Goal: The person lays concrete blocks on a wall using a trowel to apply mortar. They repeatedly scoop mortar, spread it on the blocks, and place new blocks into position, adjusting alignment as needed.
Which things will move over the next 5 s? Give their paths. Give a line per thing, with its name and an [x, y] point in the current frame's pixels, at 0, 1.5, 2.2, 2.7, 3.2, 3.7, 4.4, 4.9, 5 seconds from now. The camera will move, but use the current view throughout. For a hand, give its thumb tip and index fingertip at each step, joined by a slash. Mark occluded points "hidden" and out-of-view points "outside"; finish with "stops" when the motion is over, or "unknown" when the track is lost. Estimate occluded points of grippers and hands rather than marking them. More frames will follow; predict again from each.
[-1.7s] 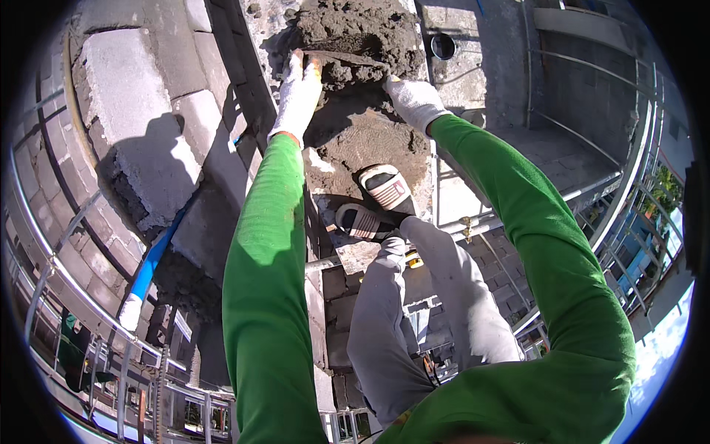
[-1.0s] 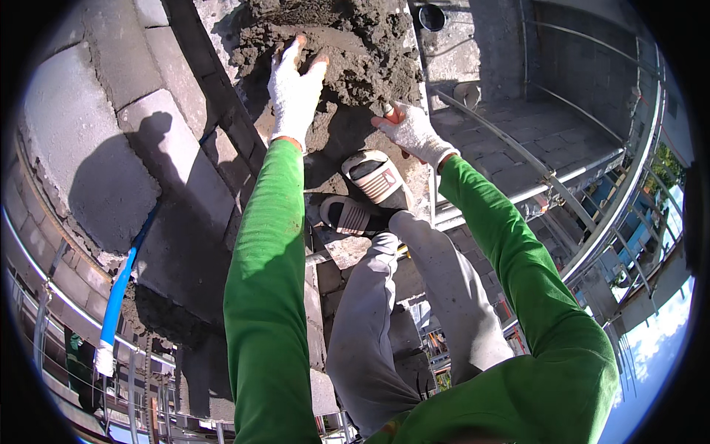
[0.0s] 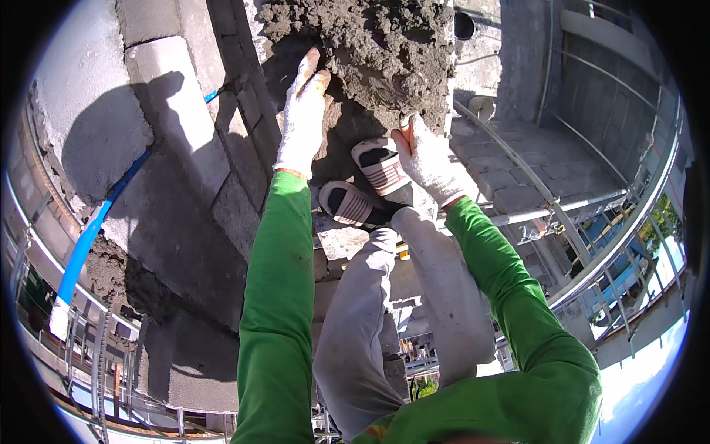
steel trowel with orange handle: [406, 127] outside outside [303, 439] [271, 423] [257, 397] [262, 419] stops
left hand: [320, 75]/[308, 56] [405, 403]/[392, 390] [335, 419]/[330, 415] [268, 388]/[272, 381] [268, 388]/[269, 380] [268, 373]/[267, 365] [268, 387]/[267, 379] stops
right hand: [394, 135]/[406, 124] outside outside outside [291, 422]/[292, 422] [279, 398]/[274, 391] [295, 420]/[285, 414] [268, 419]/[258, 416] [269, 418]/[259, 414]

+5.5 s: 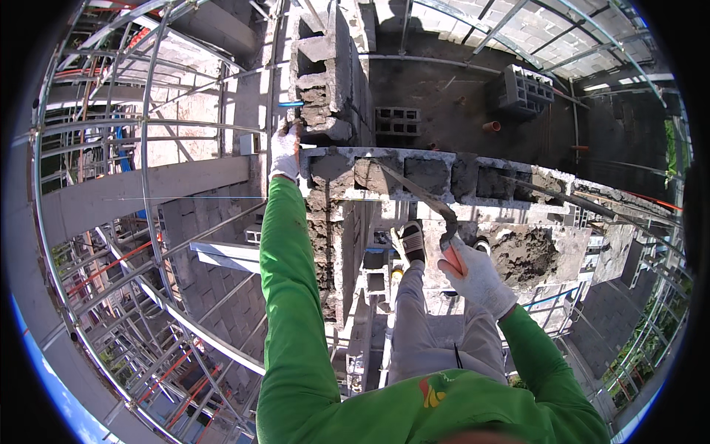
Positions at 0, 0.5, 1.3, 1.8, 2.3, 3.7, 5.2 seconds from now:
steel trowel with orange handle: [430, 202] [454, 251] [479, 224] [396, 111] [382, 125] [372, 121] [499, 290]
left hand: [297, 122]/[297, 120] [297, 125]/[284, 119] [287, 161]/[275, 154] [378, 309]/[377, 301] [366, 333]/[364, 328] [362, 340]/[360, 335] [464, 250]/[462, 244]
right hand: [442, 267]/[451, 247] [463, 307]/[471, 296] [475, 300]/[484, 287] [415, 111]/[426, 120] [395, 127]/[390, 134] [377, 136]/[382, 135] [485, 304]/[481, 305]

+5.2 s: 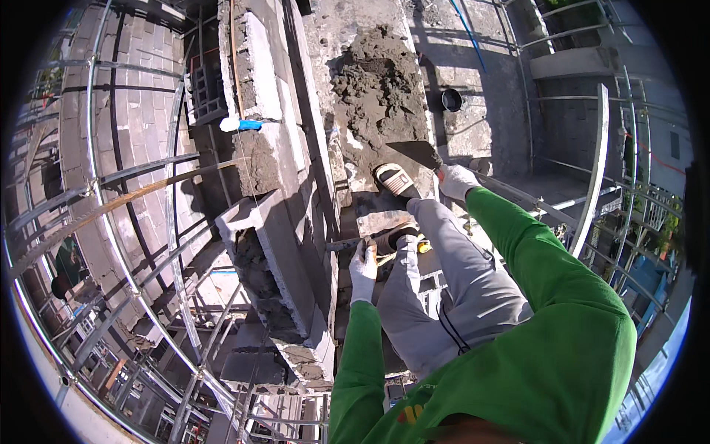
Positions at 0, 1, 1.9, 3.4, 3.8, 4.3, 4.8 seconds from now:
steel trowel with orange handle: [420, 154] [398, 146] [402, 146] [313, 388] [300, 401] [297, 409] [298, 397]
left hand: [369, 245]/[366, 237] [361, 129]/[358, 123] [358, 139]/[349, 132] [303, 385]/[300, 381] [308, 377]/[301, 378] [297, 376]/[296, 372] [296, 379]/[296, 374]
right hand: [439, 178]/[443, 177] [399, 159]/[405, 159] [405, 155]/[410, 154] [340, 392]/[341, 383] [325, 395]/[319, 386] [318, 401]/[311, 395] [311, 389]/[306, 383]

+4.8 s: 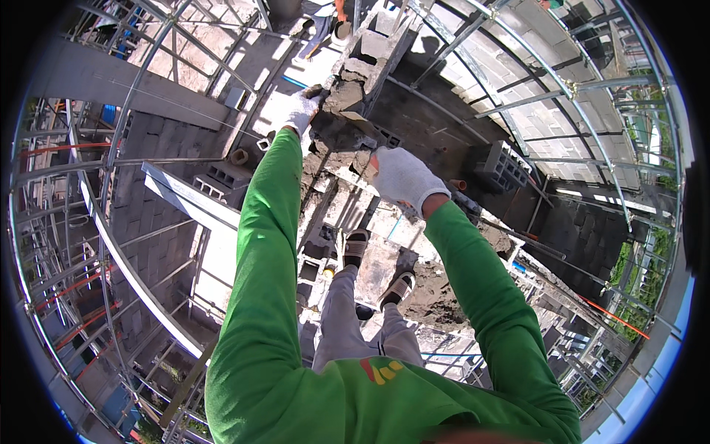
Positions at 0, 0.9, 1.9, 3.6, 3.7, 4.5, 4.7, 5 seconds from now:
steel trowel with orange handle: [364, 125] [361, 126] [357, 135] [373, 84] [374, 83] [385, 103] [364, 91] [358, 138]
left hand: [327, 92]/[324, 90] [322, 99]/[321, 92] [312, 100]/[314, 97] [318, 93]/[313, 87] [320, 92]/[315, 87] [329, 91]/[320, 82] [311, 116]/[305, 109] [309, 122]/[305, 115]
right hand: [385, 176]/[385, 168] [387, 181]/[391, 174] [379, 185]/[386, 176] [402, 128]/[406, 125] [401, 127]/[405, 126] [415, 118]/[407, 137] [392, 111]/[385, 127] [391, 161]/[383, 177]

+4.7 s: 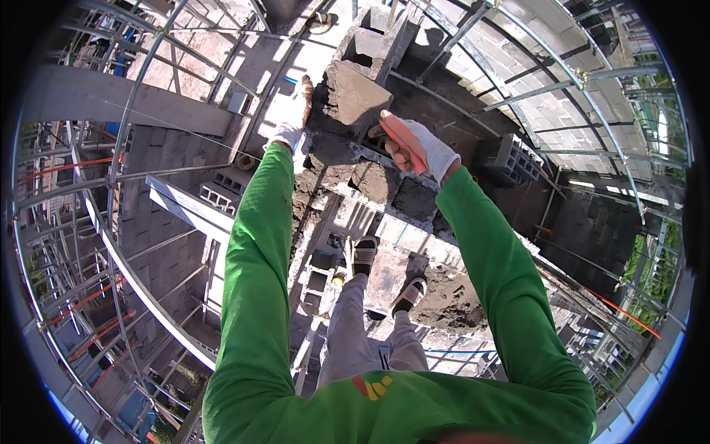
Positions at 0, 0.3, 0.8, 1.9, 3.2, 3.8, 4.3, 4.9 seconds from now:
steel trowel with orange handle: [359, 98] [355, 151] [379, 192] [430, 146] [400, 103] stops
left hand: [308, 125]/[301, 117] [306, 131]/[302, 123] [302, 135]/[303, 124] [322, 104]/[313, 95] [328, 105]/[325, 93] [330, 108]/[326, 94] [333, 103]/[331, 92] [343, 83]/[333, 80]
right hand: [392, 118]/[385, 137] [392, 176]/[385, 191] [386, 253]/[397, 250] [413, 194]/[429, 193] [364, 107]/[373, 120] stops

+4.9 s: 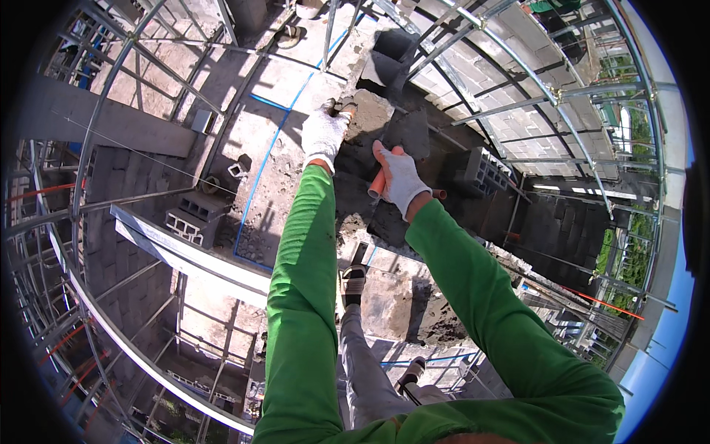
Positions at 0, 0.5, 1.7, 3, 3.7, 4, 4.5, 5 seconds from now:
steel trowel with orange handle: [407, 135] [406, 136] [408, 132] [412, 127] [430, 142] stops
left hand: [348, 110]/[333, 106] [330, 104]/[331, 110] [337, 156]/[321, 140] [327, 110]/[329, 112] [304, 197]/[293, 184] [339, 242]/[323, 228] [352, 245]/[338, 225] [365, 242]/[353, 223]
right hand: [376, 139]/[385, 152] [377, 138]/[388, 151] [377, 138]/[387, 150] [376, 137]/[387, 153] [402, 176]/[412, 181] [403, 180]/[415, 183] stops

